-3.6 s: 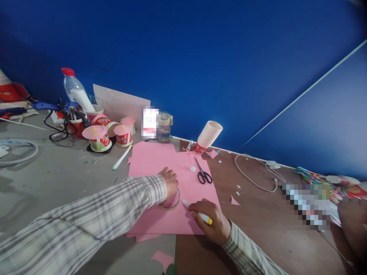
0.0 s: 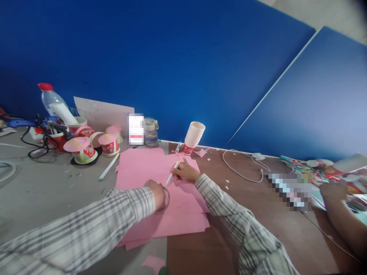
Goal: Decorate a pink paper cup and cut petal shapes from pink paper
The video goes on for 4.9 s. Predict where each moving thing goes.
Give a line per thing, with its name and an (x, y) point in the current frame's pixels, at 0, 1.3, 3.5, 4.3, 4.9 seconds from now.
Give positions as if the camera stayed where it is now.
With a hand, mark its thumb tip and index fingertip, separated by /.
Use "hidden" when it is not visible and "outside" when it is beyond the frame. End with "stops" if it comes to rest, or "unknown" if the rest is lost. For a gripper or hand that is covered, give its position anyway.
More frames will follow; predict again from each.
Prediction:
white marker with yellow end: (172, 174) (178, 182) (161, 183) (158, 187) (158, 187)
silver ring template: (160, 199) hidden (171, 160) stops
right hand: (170, 171)/(174, 177) (172, 188)/(170, 179) (158, 193)/(152, 183) (159, 194)/(152, 188) (158, 193)/(151, 189)

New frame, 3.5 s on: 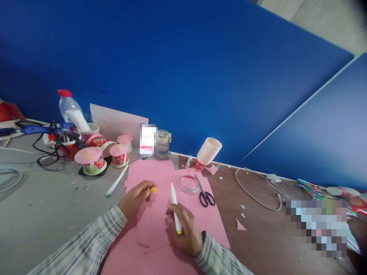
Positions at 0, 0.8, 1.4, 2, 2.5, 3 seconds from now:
white marker with yellow end: (175, 208) (173, 214) (173, 215) (178, 217) (186, 188) (177, 169)
yellow marker cap: (153, 189) (154, 195) (155, 197) (160, 204) (177, 172) (176, 158)
left hand: (150, 189)/(156, 186) (152, 197)/(158, 195) (154, 196)/(159, 197) (161, 203)/(165, 204) (143, 181)/(146, 175) (135, 183)/(136, 182)
right hand: (170, 219)/(166, 208) (174, 223)/(166, 215) (173, 223)/(165, 216) (177, 220)/(170, 215) (181, 198)/(177, 193) (174, 178)/(176, 164)

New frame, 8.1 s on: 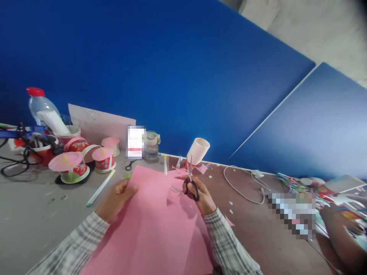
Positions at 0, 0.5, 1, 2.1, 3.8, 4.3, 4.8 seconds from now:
black-handled scissors: (190, 180) (171, 186) hidden (169, 191) stops
right hand: (185, 185)/(181, 179) (170, 207)/(168, 195) unknown

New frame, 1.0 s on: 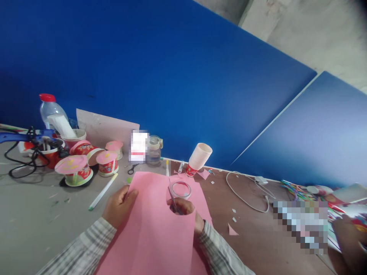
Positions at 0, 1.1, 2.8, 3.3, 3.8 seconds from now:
left hand: (136, 190)/(129, 200) (138, 194)/(129, 204) (141, 196)/(141, 198) stops

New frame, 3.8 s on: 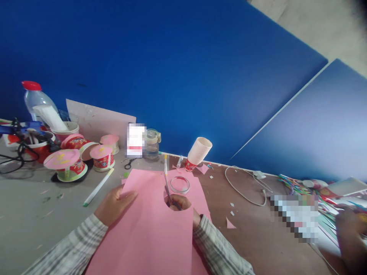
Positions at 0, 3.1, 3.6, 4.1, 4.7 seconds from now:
black-handled scissors: (168, 191) hidden (164, 196) (164, 200) (168, 203)
pink paper sheet: (145, 228) (141, 229) (138, 231) stops
left hand: (137, 192)/(138, 192) (134, 192)/(130, 196) (134, 193)/(132, 194) (131, 194)/(134, 195) (131, 198)/(134, 194)

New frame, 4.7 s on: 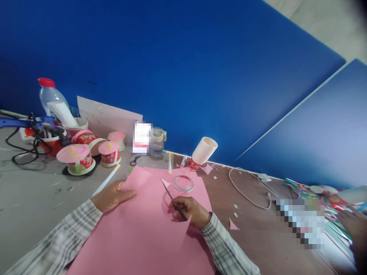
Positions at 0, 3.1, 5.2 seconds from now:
black-handled scissors: (173, 200) (184, 190) (184, 192)
right hand: (172, 217)/(171, 209) (185, 197)/(176, 192) (176, 204)/(178, 196)

